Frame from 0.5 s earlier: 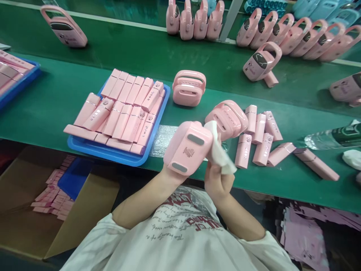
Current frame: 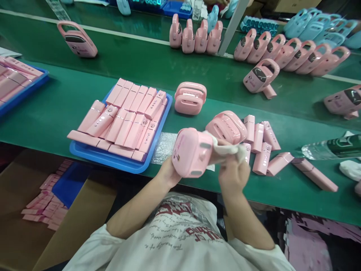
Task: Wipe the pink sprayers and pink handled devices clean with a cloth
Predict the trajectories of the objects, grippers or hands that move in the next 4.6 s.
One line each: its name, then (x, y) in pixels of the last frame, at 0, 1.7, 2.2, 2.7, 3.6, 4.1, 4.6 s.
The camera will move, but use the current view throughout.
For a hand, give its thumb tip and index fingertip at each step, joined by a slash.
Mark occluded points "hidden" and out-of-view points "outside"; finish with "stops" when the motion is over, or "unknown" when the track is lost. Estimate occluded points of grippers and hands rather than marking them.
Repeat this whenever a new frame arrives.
white cloth: (227, 151) (198, 68) (275, 115) (236, 101) (217, 108) (220, 165) outside
pink handled device: (192, 153) (190, 66) (199, 68) stops
pink handled device: (190, 99) (190, 99) (190, 99) (190, 99) (189, 105) (191, 140) (192, 142)
pink stick-shaped sprayer: (249, 128) (249, 128) (249, 128) (226, 101) (210, 82) stops
right hand: (226, 152)/(217, 142) (189, 43)/(192, 47) (245, 87)/(247, 89) (220, 79)/(222, 79) (192, 99)/(204, 98) (205, 138)/(209, 150) unknown

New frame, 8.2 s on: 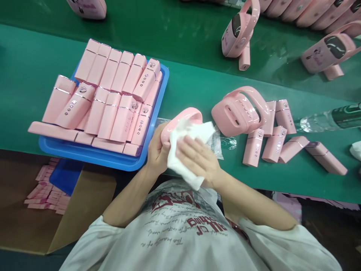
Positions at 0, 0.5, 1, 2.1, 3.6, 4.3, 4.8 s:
white cloth: (189, 151) (202, 122) (205, 119) (175, 166) hidden (220, 134) (188, 164)
pink handled device: (180, 128) (177, 133) (186, 148) (192, 139) (189, 147) (184, 140) (190, 128)
left hand: (162, 145)/(175, 124) (155, 133)/(169, 120) (158, 130)/(177, 127) (164, 135)/(178, 136) (140, 140)/(166, 151) (161, 134)/(175, 116) (166, 118)/(182, 114)
right hand: (187, 160)/(179, 142) (199, 141)/(191, 126) (202, 126)/(194, 128) (185, 174)/(170, 162) unknown

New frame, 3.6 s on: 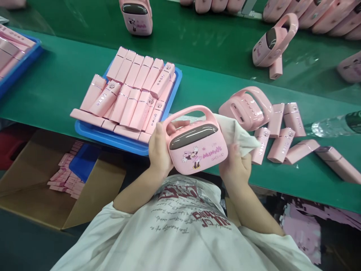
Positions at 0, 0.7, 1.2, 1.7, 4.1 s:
white cloth: hidden (225, 127) (193, 149) (223, 136) (309, 42)
pink handled device: (272, 44) (272, 44) (272, 44) (272, 44) (286, 48)
pink handled device: (196, 143) (191, 137) (199, 126) (191, 133) (227, 20)
left hand: (158, 121)/(176, 134) (174, 117)/(186, 106) (178, 110)/(191, 109) (173, 112)/(188, 113) (187, 132)/(195, 133)

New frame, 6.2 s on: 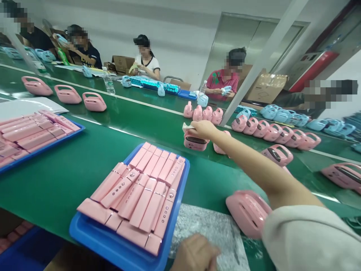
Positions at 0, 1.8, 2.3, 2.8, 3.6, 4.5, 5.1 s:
white cloth: (189, 128) outside (236, 259) (239, 254) (242, 246) outside (270, 246)
pink handled device: (196, 140) hidden (217, 253) (223, 265) (217, 263) (252, 262) outside
right hand: (186, 130)/(192, 130) outside outside/(226, 262) unknown

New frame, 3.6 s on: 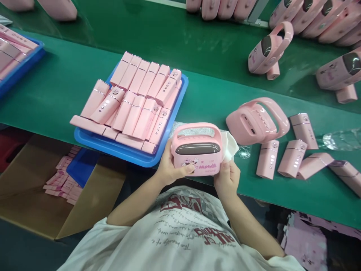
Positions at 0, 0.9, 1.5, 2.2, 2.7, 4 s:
white cloth: (228, 146) (205, 167) (258, 142) (251, 145) (251, 145) (226, 178)
pink handled device: (197, 151) (220, 141) (220, 152) (225, 169) (230, 170) (227, 155)
left hand: (194, 166)/(185, 137) (207, 144)/(221, 147) (197, 136)/(221, 145) (215, 177)/(218, 155) (236, 199)/(221, 145) (229, 173)/(211, 138)
right hand: (221, 162)/(211, 157) (212, 180)/(194, 172) (254, 153)/(243, 146) (270, 159)/(235, 152) (256, 154)/(242, 153) (226, 194)/(226, 190)

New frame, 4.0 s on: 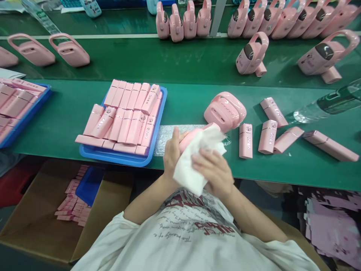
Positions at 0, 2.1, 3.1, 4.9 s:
white cloth: (196, 158) (228, 146) (222, 134) (179, 43)
pink handled device: (193, 140) (179, 138) (186, 133) (159, 43)
left hand: (201, 155)/(175, 129) (199, 150)/(167, 124) (169, 133)/(184, 127) (188, 155)/(194, 148)
right hand: (201, 172)/(194, 165) (205, 174)/(210, 140) (224, 134)/(216, 129) outside/(169, 12)

